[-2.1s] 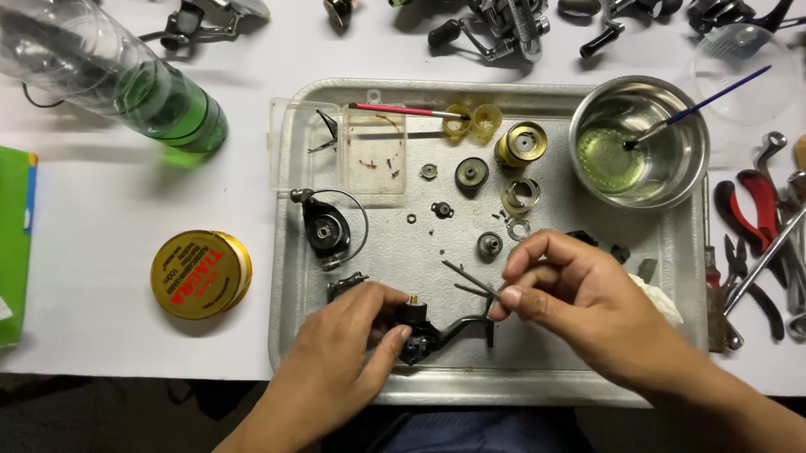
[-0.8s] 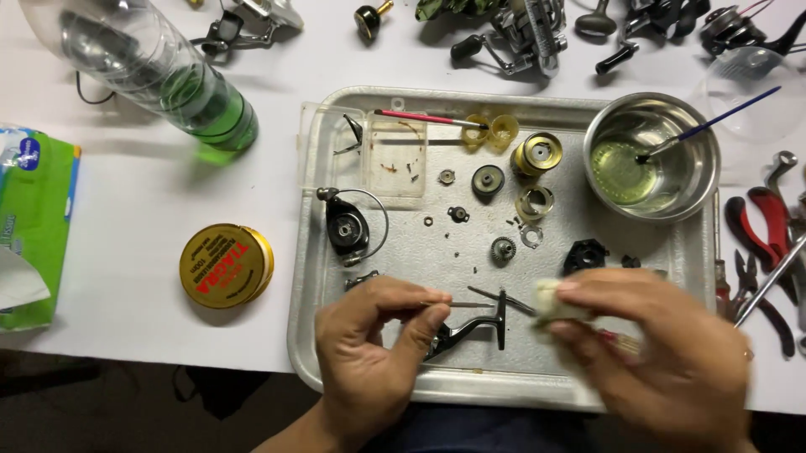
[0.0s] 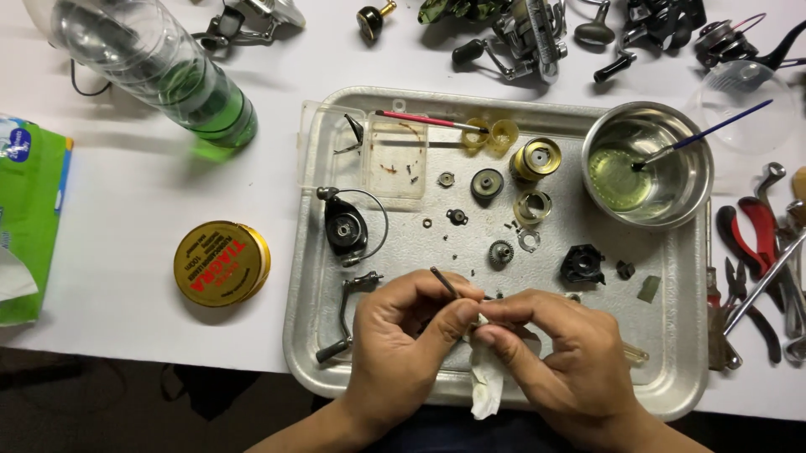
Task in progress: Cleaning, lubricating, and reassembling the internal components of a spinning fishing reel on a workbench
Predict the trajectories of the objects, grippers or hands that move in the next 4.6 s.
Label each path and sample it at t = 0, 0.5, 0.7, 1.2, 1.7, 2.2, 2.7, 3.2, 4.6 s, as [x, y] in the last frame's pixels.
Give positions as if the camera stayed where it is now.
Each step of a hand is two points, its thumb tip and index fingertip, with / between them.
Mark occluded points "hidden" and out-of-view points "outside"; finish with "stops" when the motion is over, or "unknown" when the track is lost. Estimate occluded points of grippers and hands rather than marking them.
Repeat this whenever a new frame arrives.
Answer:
thin metal reel shaft: [453, 291] hidden hidden hidden [501, 232] [507, 226] [513, 220] [517, 212] [498, 229]
crumpled white tissue: [486, 371] [515, 319] [532, 324] [514, 306] [533, 257] [515, 244] [510, 250] [570, 228] [509, 284]
left hand: [472, 305]/[471, 304] [514, 320]/[503, 330] [516, 328]/[513, 330] [490, 306]/[497, 300] [526, 242]/[526, 236] [521, 212]/[511, 229] [506, 207]/[506, 207] [482, 188]/[491, 186] [488, 220]/[489, 213]
right hand: [481, 335]/[481, 316] [513, 304]/[509, 272] [531, 286]/[529, 279] [522, 293]/[512, 265] [553, 236]/[531, 213] [532, 236]/[513, 209] [533, 240]/[519, 224] [588, 206]/[597, 195] [526, 252]/[517, 240]

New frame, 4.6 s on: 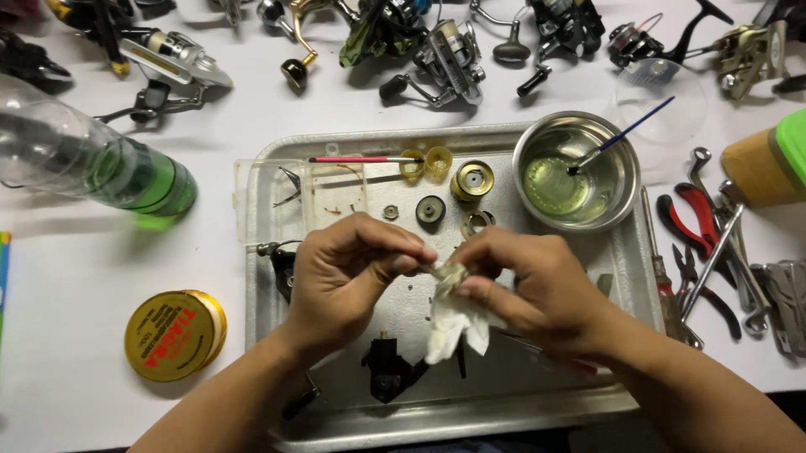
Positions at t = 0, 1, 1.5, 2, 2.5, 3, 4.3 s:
thin metal reel shaft: [428, 267] [382, 217] [370, 186] [383, 154] [420, 239] [454, 289] [485, 233]
crumpled white tissue: [455, 315] [583, 326] stops
black spinning reel body: [390, 370] [390, 370] [390, 370] [390, 370] [390, 370] [390, 370] [405, 327]
left hand: [413, 261]/[413, 254] [342, 210]/[333, 203] [347, 188]/[340, 180] [370, 157]/[362, 144] [398, 232]/[393, 224] [430, 282]/[420, 284] [404, 356]/[404, 294]
right hand: [459, 284]/[453, 271] [646, 263]/[646, 256] [642, 259]/[649, 253] [646, 252]/[643, 244] [649, 254]/[648, 245] [465, 313]/[454, 285] [486, 239]/[488, 232]

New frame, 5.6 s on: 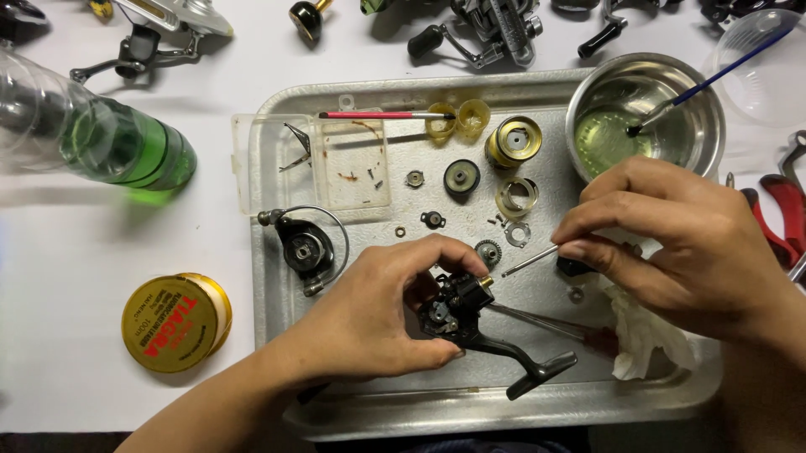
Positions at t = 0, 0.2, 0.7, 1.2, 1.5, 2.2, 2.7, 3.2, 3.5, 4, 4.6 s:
thin metal reel shaft: [549, 252] [546, 253] [540, 256] [559, 234] [590, 222] [608, 239] [605, 231] [593, 216] [581, 226] [567, 230] [506, 286]
black spinning reel body: [456, 311] [456, 309] [456, 309] [456, 313] [453, 327] [453, 328] [460, 349] [455, 336] [462, 334] [465, 336] [465, 328]
left hand: [451, 345]/[480, 278] [449, 344]/[482, 278] [449, 345]/[482, 279] [454, 358]/[482, 276] [470, 381]/[496, 279] [459, 297]/[508, 286] [471, 333]/[493, 298] [462, 312]/[481, 280] [468, 327]/[488, 297] [461, 335]/[468, 304] [470, 308]/[475, 284]
right hand: [563, 247]/[560, 233] [557, 249]/[556, 235] [555, 255]/[551, 240] [575, 232]/[579, 222] [617, 229]/[635, 206] [631, 252]/[614, 226] [628, 219]/[609, 193] [621, 187]/[608, 175] [604, 201]/[593, 185] [583, 203]/[574, 194] [498, 278]/[487, 285]

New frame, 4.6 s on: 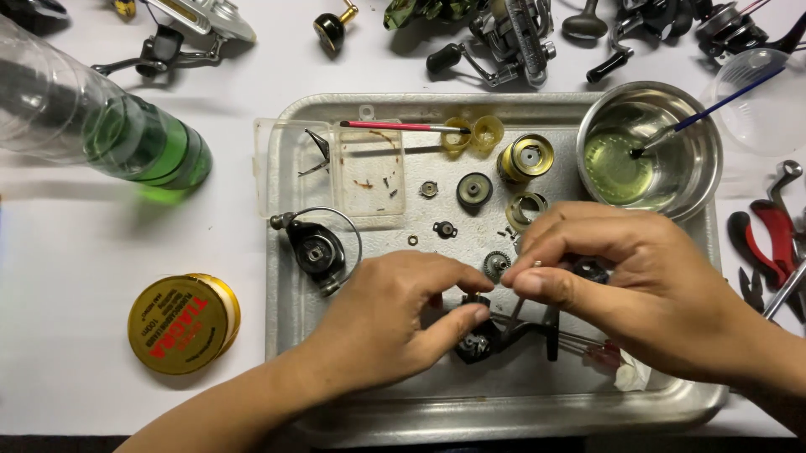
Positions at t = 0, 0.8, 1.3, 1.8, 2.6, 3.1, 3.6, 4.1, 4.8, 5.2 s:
thin metal reel shaft: [525, 292] [443, 270] [446, 281] [456, 292] [450, 289] [458, 307] [458, 308] [457, 308] [462, 313] [461, 302]
pink-handled paintbrush: [394, 125] [380, 126] [407, 81] [491, 71] [599, 93] [630, 341] [595, 341] [589, 373] [591, 350] [652, 213]
left hand: [486, 313]/[490, 290] [451, 263]/[447, 265] [450, 266]/[446, 265] [455, 268]/[447, 275] [448, 260]/[433, 277] [459, 265]/[444, 273] [458, 263]/[444, 272] [457, 266]/[443, 271] [461, 269]/[458, 280] [461, 268]/[457, 275]
right hand: [518, 284]/[506, 290] [375, 143]/[393, 122] [378, 69]/[389, 67] [494, 68]/[495, 60] [612, 76]/[634, 56] [670, 341]/[689, 319] [621, 353]/[641, 328] [613, 387]/[615, 355] [608, 354]/[619, 349] [679, 214]/[705, 202]

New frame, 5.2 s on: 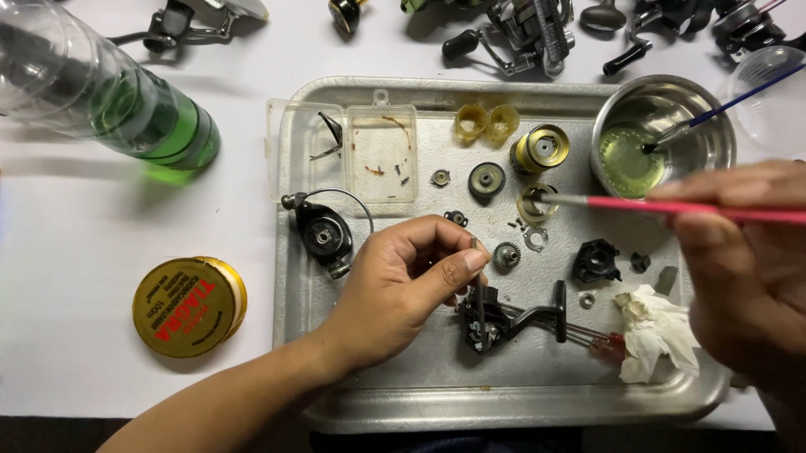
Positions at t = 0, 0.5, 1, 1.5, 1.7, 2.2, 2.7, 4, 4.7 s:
pink-handled paintbrush: [674, 208] [500, 111] [497, 113] [532, 74] [652, 89] [587, 283] [605, 308] [588, 352] [611, 319]
left hand: [481, 258]/[476, 265] [480, 256]/[477, 264] [478, 253]/[480, 265] [476, 252]/[481, 257] [470, 249]/[481, 250] [471, 251]/[482, 244] [470, 249]/[478, 245] [479, 256]/[472, 258] [478, 256]/[472, 261]
right hand: [705, 209]/[733, 198] [508, 109]/[516, 103] [496, 108]/[512, 105] [537, 58]/[573, 57] [677, 67]/[660, 89] [624, 276]/[655, 266] [633, 313]/[649, 298] [598, 364]/[611, 359] [640, 327]/[664, 311]

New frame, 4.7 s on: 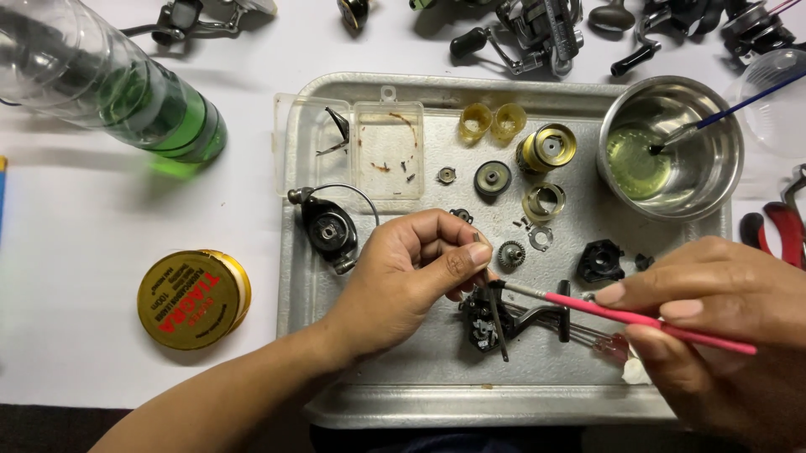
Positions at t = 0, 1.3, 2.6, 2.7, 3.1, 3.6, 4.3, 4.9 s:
thin metal reel shaft: [492, 299] [492, 291] [495, 287] [492, 291] [522, 295] [526, 288] [521, 294] [512, 294]
pink-handled paintbrush: [620, 316] [636, 336] [670, 338] [677, 325] [652, 302] [688, 288] [671, 276] [654, 298]
left hand: [485, 252]/[479, 256] [482, 244]/[489, 247] [488, 254]/[497, 252] [490, 258]/[495, 243] [492, 261]/[496, 251] [486, 249]/[492, 243] stops
right hand: [649, 325]/[675, 309] [667, 348]/[693, 315] [701, 350]/[728, 331] [710, 333]/[737, 313] [695, 301]/[721, 273] [751, 288]/[765, 258] [728, 265]/[737, 242] [703, 292]/[713, 268]

